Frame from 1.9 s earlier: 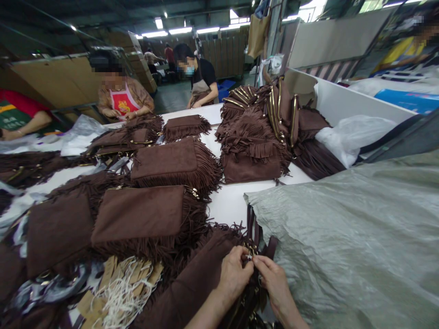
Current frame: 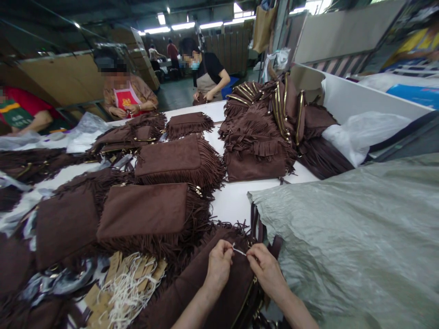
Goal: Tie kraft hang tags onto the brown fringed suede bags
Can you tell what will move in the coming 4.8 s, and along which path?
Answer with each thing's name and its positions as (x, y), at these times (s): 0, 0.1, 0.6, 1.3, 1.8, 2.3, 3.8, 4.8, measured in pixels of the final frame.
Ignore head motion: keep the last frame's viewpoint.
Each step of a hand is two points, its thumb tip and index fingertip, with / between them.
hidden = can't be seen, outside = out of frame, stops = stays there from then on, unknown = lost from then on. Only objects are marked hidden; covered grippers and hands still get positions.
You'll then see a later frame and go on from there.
kraft hang tag with white string: (241, 253) (241, 252) (246, 255) (247, 258) (254, 259) (253, 262) (277, 280) (259, 282)
left hand: (229, 251)/(231, 252) (228, 251)/(231, 251) (241, 257)/(246, 259) (244, 261)/(245, 262) (239, 253)/(235, 251) (241, 271)/(239, 267) (252, 249)/(258, 249) (257, 313)/(258, 304)
right hand: (251, 255)/(246, 259) (250, 255)/(246, 259) (251, 255)/(248, 259) (251, 254)/(250, 259) (263, 271)/(259, 263) (271, 276)/(263, 276) (278, 272)/(278, 282) (261, 279)/(260, 288)

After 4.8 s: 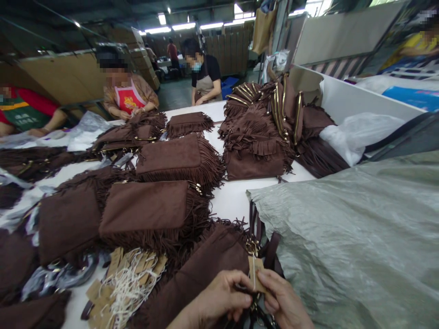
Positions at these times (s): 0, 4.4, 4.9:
left hand: (254, 302)/(256, 294) (114, 266)/(114, 266) (89, 274)/(87, 269)

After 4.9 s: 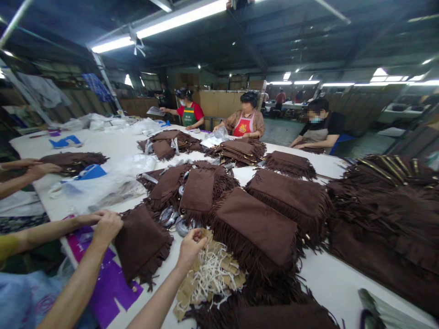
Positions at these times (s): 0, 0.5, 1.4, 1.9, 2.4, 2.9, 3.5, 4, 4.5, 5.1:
kraft hang tag with white string: (206, 237) (289, 300) outside outside outside outside outside outside outside outside
left hand: (205, 237)/(201, 231) (292, 320)/(283, 289) outside outside outside outside outside outside outside outside

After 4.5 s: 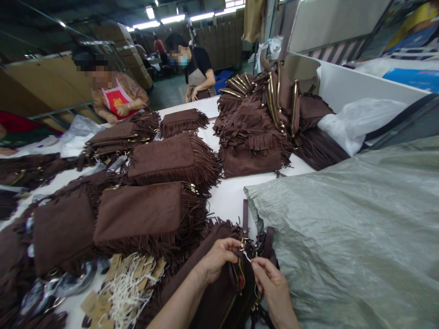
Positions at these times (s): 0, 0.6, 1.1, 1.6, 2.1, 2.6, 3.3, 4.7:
kraft hang tag with white string: (250, 260) (249, 257) (250, 256) (247, 250) (244, 247) (242, 247) (243, 245) (260, 262)
left hand: (236, 262)/(244, 249) (239, 267)/(246, 253) (249, 248)/(247, 258) (233, 233)/(236, 244) (236, 234)/(238, 244) (236, 234)/(237, 246) (246, 249)/(247, 246) (252, 244)/(250, 247)
right hand: (253, 263)/(250, 264) (251, 260)/(248, 262) (250, 257)/(248, 261) (255, 257)/(251, 252) (250, 249)/(245, 253) (248, 249)/(243, 252) (247, 250)/(243, 251) (269, 268)/(268, 269)

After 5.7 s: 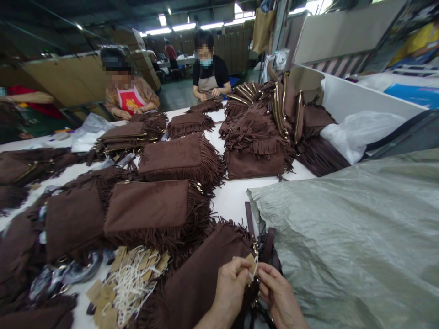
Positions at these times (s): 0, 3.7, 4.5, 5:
kraft hang tag with white string: hidden (114, 263) (113, 279) (214, 268)
left hand: (248, 270)/(254, 271) (109, 269)/(111, 269) (105, 285)/(113, 285) (192, 312)/(195, 295)

